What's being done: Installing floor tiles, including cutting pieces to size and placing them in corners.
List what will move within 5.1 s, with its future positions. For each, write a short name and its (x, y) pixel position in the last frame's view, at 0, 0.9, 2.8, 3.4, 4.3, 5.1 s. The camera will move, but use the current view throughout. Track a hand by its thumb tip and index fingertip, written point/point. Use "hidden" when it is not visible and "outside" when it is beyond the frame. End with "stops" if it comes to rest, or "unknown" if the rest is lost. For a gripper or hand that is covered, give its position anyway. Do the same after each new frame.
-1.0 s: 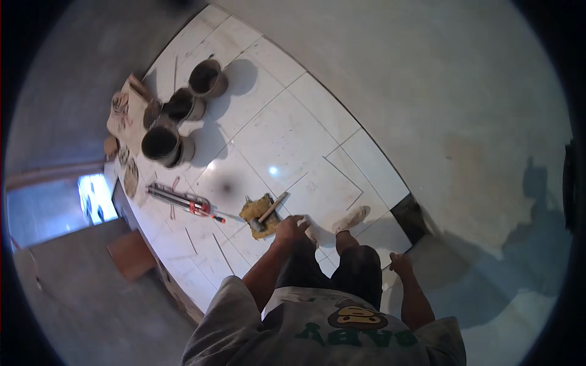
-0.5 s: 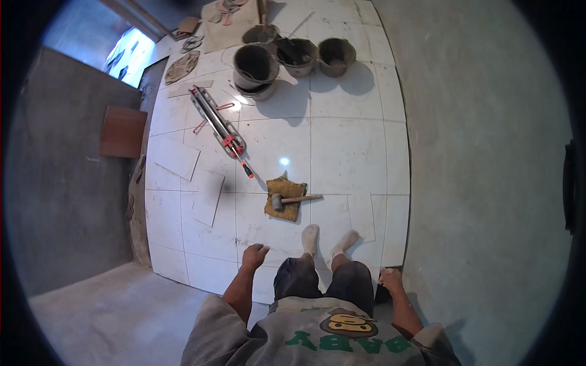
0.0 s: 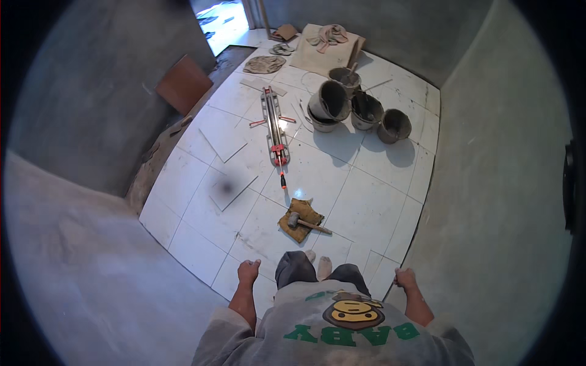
left hand: (260, 261)/(254, 266) (214, 236)/(215, 242) (185, 50)/(185, 54) (197, 51)/(197, 54) (217, 19)/(217, 22) (209, 28)/(210, 30)
right hand: (395, 269)/(396, 278) (357, 207)/(357, 204) (260, 69)/(263, 74) (270, 38)/(272, 40) (261, 18)/(261, 18) (230, 5)/(232, 5)

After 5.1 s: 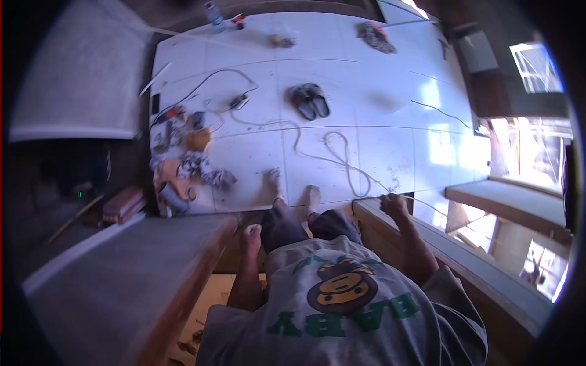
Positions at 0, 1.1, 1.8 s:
thin pencil-like stick: hidden (368, 226) (395, 216)
left hand: (257, 225)/(258, 225) (238, 154)/(236, 161) (319, 100)/(312, 103)
right hand: (383, 197)/(382, 205) (366, 223)/(362, 230) (396, 211)/(390, 217)

